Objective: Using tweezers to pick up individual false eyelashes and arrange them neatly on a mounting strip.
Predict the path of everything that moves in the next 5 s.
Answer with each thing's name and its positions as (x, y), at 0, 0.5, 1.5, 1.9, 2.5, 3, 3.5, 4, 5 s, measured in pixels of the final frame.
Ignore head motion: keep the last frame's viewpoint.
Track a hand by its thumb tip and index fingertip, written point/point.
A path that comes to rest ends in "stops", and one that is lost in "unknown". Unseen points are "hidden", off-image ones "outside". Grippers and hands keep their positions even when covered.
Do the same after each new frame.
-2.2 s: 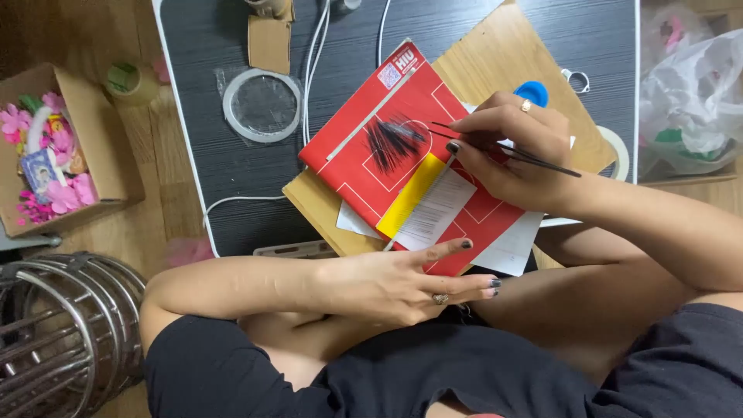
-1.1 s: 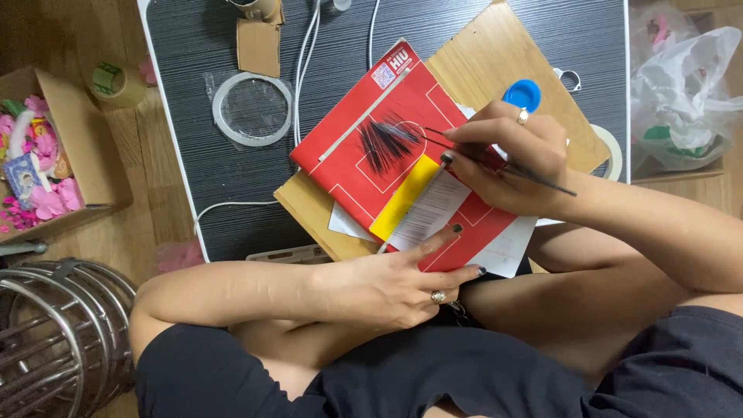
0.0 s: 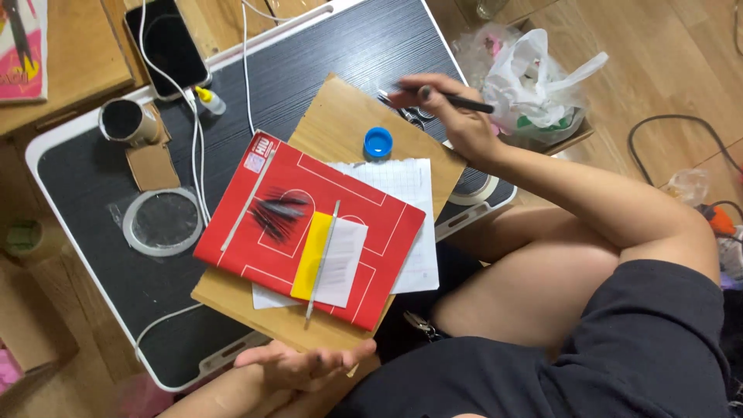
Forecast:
black tweezers: (447, 100) (411, 84) (377, 194) (369, 193) (364, 169) (376, 183) (373, 163) (353, 169) (374, 162)
wooden board: (329, 223) (326, 213) (319, 211) stops
yellow and white lash mounting card: (330, 259) (330, 259) (330, 259) (321, 243) stops
left hand: (268, 358)/(341, 354) (375, 326)/(354, 365) (355, 302)/(355, 276) (351, 298)/(355, 270) (342, 292)/(350, 270) (357, 303)/(380, 280) (377, 350)/(381, 279) (376, 317)/(364, 257) (385, 329)/(364, 264)
right hand: (424, 92)/(403, 83) (397, 87)/(372, 78) (339, 227)/(337, 210) (323, 219)/(321, 202) (343, 188)/(336, 174) (344, 208)/(336, 193) (331, 194)/(329, 192) (321, 197)/(320, 192) (345, 192)/(342, 184)

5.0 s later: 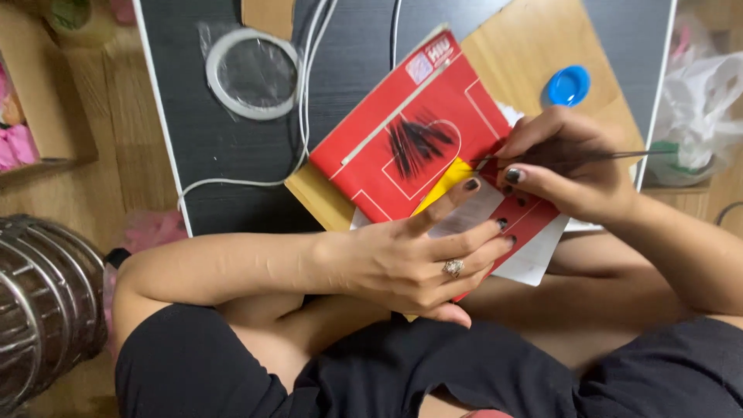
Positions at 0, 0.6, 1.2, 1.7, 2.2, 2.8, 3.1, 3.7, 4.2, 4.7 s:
black tweezers: (575, 157) (577, 156) (555, 157) (561, 161) (547, 161) (546, 161) (545, 160) (539, 164) (548, 173) (545, 170)
left hand: (476, 328)/(489, 256) (479, 329)/(493, 266) (468, 307)/(471, 268) (465, 315)/(513, 294) (463, 315)/(517, 302) (464, 314)/(514, 297) (464, 314)/(511, 293) (464, 311)/(504, 285) (476, 316)/(499, 276) (475, 311)/(491, 274)
right hand: (513, 171)/(511, 159) (512, 168)/(507, 156) (479, 168)/(478, 146) (484, 171)/(480, 154) (482, 174)/(479, 157) (483, 177)/(479, 163) (482, 176)/(478, 163) (482, 176)/(481, 158) (501, 189)/(494, 171) (498, 185)/(492, 167)

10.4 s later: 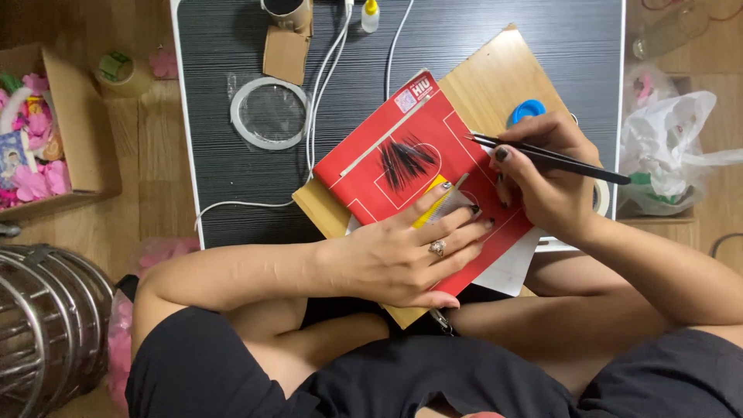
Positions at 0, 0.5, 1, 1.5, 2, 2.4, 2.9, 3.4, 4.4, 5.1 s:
black tweezers: (548, 158) (534, 172) (523, 171) (530, 161) (522, 160) (520, 158) (520, 161) (517, 160) (518, 160) (526, 167)
right hand: (503, 146)/(511, 143) (490, 160)/(495, 157) (478, 167)/(480, 155) (487, 150)/(492, 139) (474, 151)/(481, 140) (478, 145)/(486, 143) (479, 149)/(489, 144) (475, 147)/(485, 145) (476, 147)/(485, 145) (480, 152)/(485, 150)

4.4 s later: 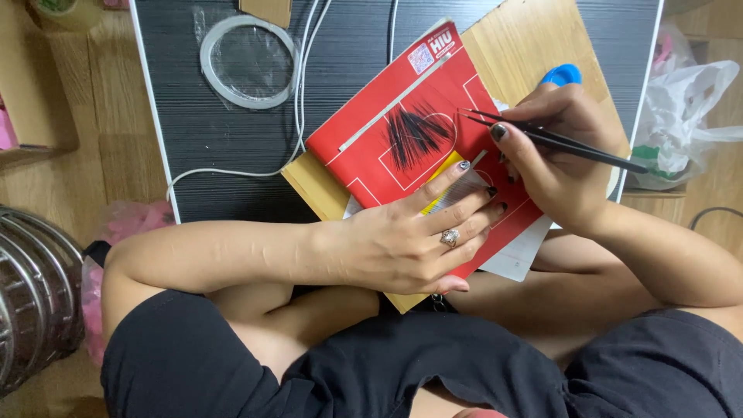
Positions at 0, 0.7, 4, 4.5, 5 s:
black tweezers: (554, 139) (561, 148) (660, 135) (652, 139) (710, 151)
left hand: (476, 290)/(482, 230) (475, 288)/(506, 237) unknown
right hand: (505, 121)/(515, 119) (507, 127)/(514, 125) (639, 99)/(639, 111) (638, 101)/(634, 114) (677, 101)/(673, 115)

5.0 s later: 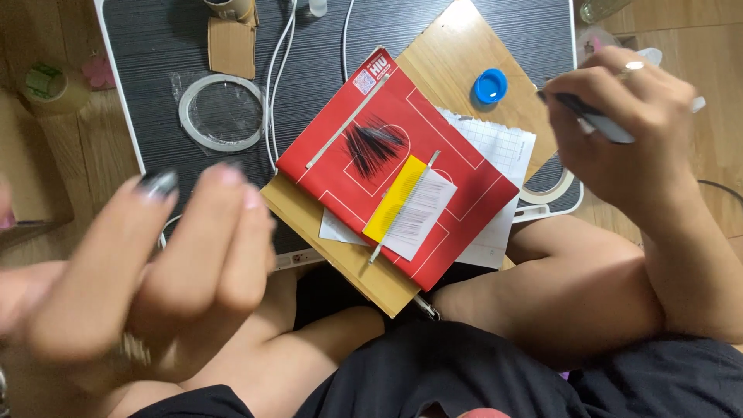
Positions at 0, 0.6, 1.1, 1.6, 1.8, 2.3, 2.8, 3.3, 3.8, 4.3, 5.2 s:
black tweezers: (590, 116) (552, 107) (561, 111) (591, 108) (581, 108) (571, 119) (550, 134) (543, 144) (540, 147) (538, 147) (534, 148)
left hand: (276, 256)/(272, 206) (429, 255)/(412, 192) (426, 235)/(424, 191) (431, 240)/(419, 196) (428, 236)/(412, 200) (421, 229)/(399, 202) (418, 225)/(399, 199) (419, 223)/(400, 199) (419, 223)/(400, 200) (419, 223)/(401, 200) (447, 243)/(418, 167)
right hand: (555, 82)/(554, 93) (514, 120)/(518, 127) (528, 119)/(530, 128) (560, 112)/(561, 118) (550, 112)/(551, 121) (543, 122)/(547, 127) (511, 147)/(514, 155) (495, 154)/(498, 161) (494, 155)/(499, 163) stops

